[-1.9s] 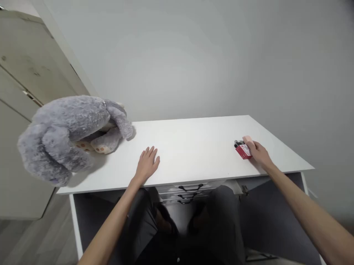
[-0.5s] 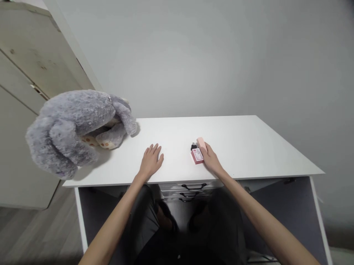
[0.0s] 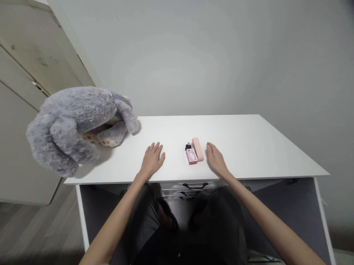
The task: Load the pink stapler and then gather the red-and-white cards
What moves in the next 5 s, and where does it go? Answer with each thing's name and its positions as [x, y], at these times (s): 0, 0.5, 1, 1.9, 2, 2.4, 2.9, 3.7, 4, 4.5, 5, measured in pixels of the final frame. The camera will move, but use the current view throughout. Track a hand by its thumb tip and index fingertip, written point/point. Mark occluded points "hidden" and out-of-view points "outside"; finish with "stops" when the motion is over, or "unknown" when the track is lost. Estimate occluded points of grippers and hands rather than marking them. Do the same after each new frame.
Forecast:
black binder clip: [188, 146] [188, 146] [188, 146] [188, 146] [188, 146] [188, 146] [188, 146] [186, 144] [171, 139] [156, 137] [158, 137]
red-and-white staple box: [191, 155] [191, 155] [192, 154] [144, 149] [141, 148] [140, 153] [143, 152] stops
red-and-white staple box: [191, 159] [191, 159] [192, 157] [145, 152] [142, 151] [148, 147] stops
red-and-white staple box: [191, 162] [191, 162] [192, 160] [146, 154] [143, 153] [153, 143] stops
left hand: [164, 154]/[163, 147] [180, 161]/[177, 150] [192, 164]/[185, 147] [147, 157]/[136, 145] [144, 156]/[134, 145] [143, 157]/[136, 147] [147, 158]/[144, 149] [188, 157]/[190, 144] [177, 149]/[176, 138] [168, 146]/[163, 135] [183, 150]/[183, 143]
right hand: [208, 147]/[206, 143] [211, 151]/[211, 145] [211, 151]/[211, 145] [210, 152]/[211, 146] [210, 152]/[210, 146] [210, 152]/[210, 146] [210, 152]/[210, 146] [210, 152]/[210, 146] [210, 152]/[210, 146] [208, 151]/[207, 146] [195, 155]/[196, 143]

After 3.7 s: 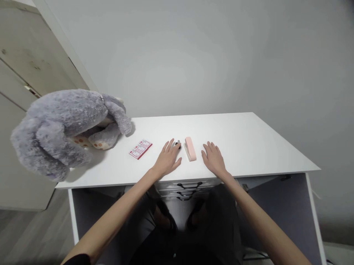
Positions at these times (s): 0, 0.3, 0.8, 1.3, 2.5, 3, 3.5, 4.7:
black binder clip: [179, 145] [163, 140] [149, 139] stops
left hand: [181, 158]/[183, 144] [170, 150]/[168, 139] [161, 147]/[156, 136] [176, 151]/[176, 144] [182, 153]/[180, 153] [188, 155]/[187, 153] [183, 150]/[185, 149] [181, 152]/[181, 151]
right hand: [203, 152]/[204, 145] [203, 152]/[204, 146] [201, 151]/[201, 146] [188, 155]/[189, 144] [183, 153]/[182, 148] [187, 149]/[185, 144] [188, 149]/[185, 144] [187, 152]/[183, 146]

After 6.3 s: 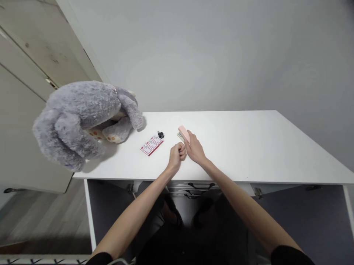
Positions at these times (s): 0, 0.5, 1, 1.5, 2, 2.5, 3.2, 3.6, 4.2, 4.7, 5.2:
pink stapler: [184, 135] [166, 129] stops
red-and-white staple box: [147, 150] [147, 150] [147, 150] [147, 150] [147, 150] [147, 150] [158, 155] [174, 159] [177, 159] [176, 162] [170, 157]
left hand: [183, 145]/[180, 151] [182, 151]/[179, 157] [174, 146]/[175, 150] [167, 143]/[175, 144] [172, 146]/[179, 148] [154, 155]/[144, 144] [161, 162]/[150, 150] [177, 167]/[170, 151] [181, 170]/[173, 151] [174, 165]/[169, 156] [168, 157]/[162, 154]
right hand: [185, 140]/[186, 130] [167, 135]/[169, 125] [183, 135]/[181, 135] [175, 161]/[174, 154] [180, 159]/[179, 156] [182, 161]/[180, 159] [181, 162]/[180, 159] [181, 164]/[179, 160] [182, 165]/[180, 161] [181, 167]/[178, 164] [183, 163]/[181, 160]

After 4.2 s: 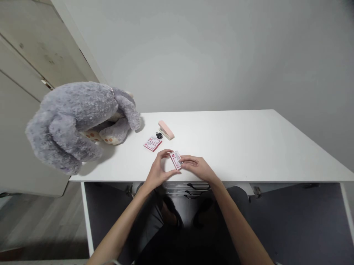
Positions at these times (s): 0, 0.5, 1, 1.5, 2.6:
red-and-white staple box: [176, 160] [174, 163] [169, 158] [171, 158] [173, 157]
left hand: [180, 171]/[171, 151] [173, 166]/[167, 157] [167, 158]/[161, 155] [168, 157]/[165, 156] [171, 161]/[167, 151]
right hand: [181, 166]/[179, 162] [180, 168]/[177, 165] [181, 164]/[180, 161] [183, 162]/[182, 159] [184, 157]/[181, 154]

